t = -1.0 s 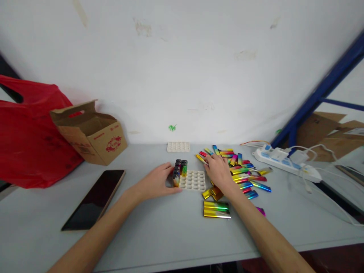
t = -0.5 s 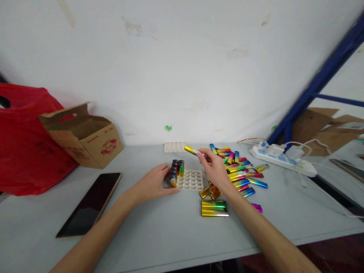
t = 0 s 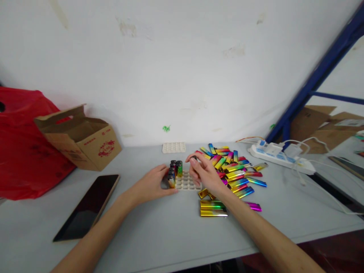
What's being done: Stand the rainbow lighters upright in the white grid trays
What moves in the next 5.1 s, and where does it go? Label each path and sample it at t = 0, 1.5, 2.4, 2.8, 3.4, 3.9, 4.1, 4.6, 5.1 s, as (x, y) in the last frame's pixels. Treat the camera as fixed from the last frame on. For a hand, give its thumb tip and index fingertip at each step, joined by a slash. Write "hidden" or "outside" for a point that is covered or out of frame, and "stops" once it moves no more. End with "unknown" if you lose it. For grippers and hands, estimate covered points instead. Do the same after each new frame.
gold and silver lighter: (196, 162) (181, 174) stops
blue and gold lighter: (206, 152) (206, 152) (206, 152) (206, 152) (202, 159) (202, 155) (200, 160) (200, 166) (192, 171)
right hand: (191, 158)/(188, 163) (180, 172)/(182, 174) (194, 158)/(195, 164) (203, 160)/(203, 160) (207, 161)/(204, 158) (203, 149)/(204, 146) (200, 150)/(199, 150) (194, 154)/(201, 171) unknown

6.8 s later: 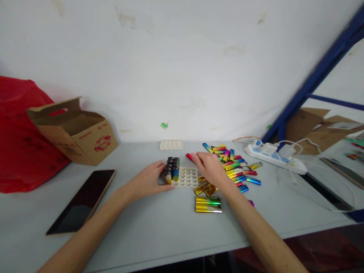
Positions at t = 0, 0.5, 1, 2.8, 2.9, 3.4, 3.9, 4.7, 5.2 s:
magenta and gold lighter: hidden hidden (222, 155) (194, 162) (194, 162) (198, 164) (183, 170) (179, 178) (175, 179)
right hand: (192, 157)/(194, 163) (222, 154)/(218, 150) (222, 155)/(220, 149) (190, 154)/(191, 165) (187, 156)/(193, 167) (189, 161)/(198, 170) (181, 167)/(188, 175) (176, 180)/(182, 179) (173, 182)/(182, 183)

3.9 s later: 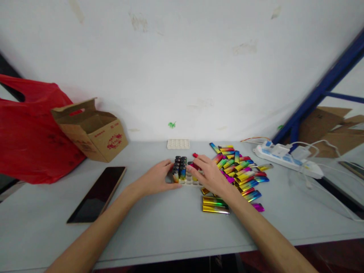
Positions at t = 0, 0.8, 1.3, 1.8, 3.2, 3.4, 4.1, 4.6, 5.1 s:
magenta and gold lighter: (191, 169) (186, 176) (181, 177) stops
green and gold lighter: hidden hidden hidden (220, 159) hidden (208, 161) (195, 170) (193, 164) (191, 163)
right hand: (188, 166)/(195, 174) (183, 178)/(189, 177) (180, 180)/(189, 182) (213, 162)/(220, 151) unknown

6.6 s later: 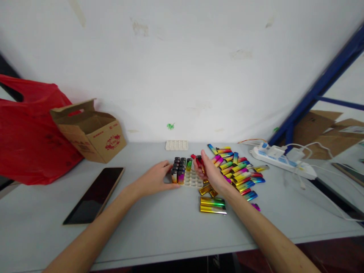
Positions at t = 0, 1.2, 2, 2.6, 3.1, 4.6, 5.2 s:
red and gold lighter: (200, 163) hidden (191, 166) stops
magenta and gold lighter: (216, 159) (216, 159) (216, 159) (215, 161) (214, 162) (201, 162) (200, 160)

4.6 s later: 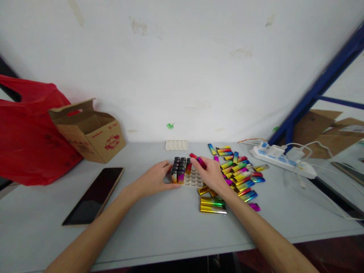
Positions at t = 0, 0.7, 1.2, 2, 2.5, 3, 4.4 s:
magenta and gold lighter: (201, 162) (199, 160) (191, 168) stops
magenta and gold lighter: (217, 159) (217, 159) (217, 159) (216, 159) (210, 153) (202, 165) (189, 172)
right hand: (191, 159)/(200, 170) (192, 159)/(195, 166) (187, 168)/(194, 172) (212, 160)/(216, 154) (203, 154)/(207, 150) (198, 154)/(203, 172) (186, 171)/(191, 168)

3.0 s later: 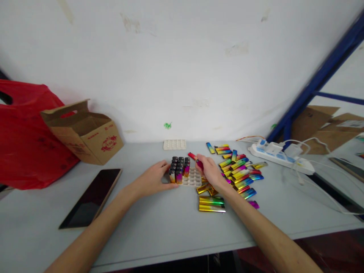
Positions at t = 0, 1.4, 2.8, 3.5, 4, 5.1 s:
magenta and gold lighter: (200, 165) (187, 172) (183, 173) stops
gold and silver lighter: (212, 209) (212, 209) (210, 208) (216, 180) (202, 164) (193, 178)
right hand: (196, 153)/(201, 171) (184, 171)/(189, 168) (210, 210)/(209, 203) (213, 170)/(213, 172) (195, 149)/(200, 161) (186, 171)/(197, 178)

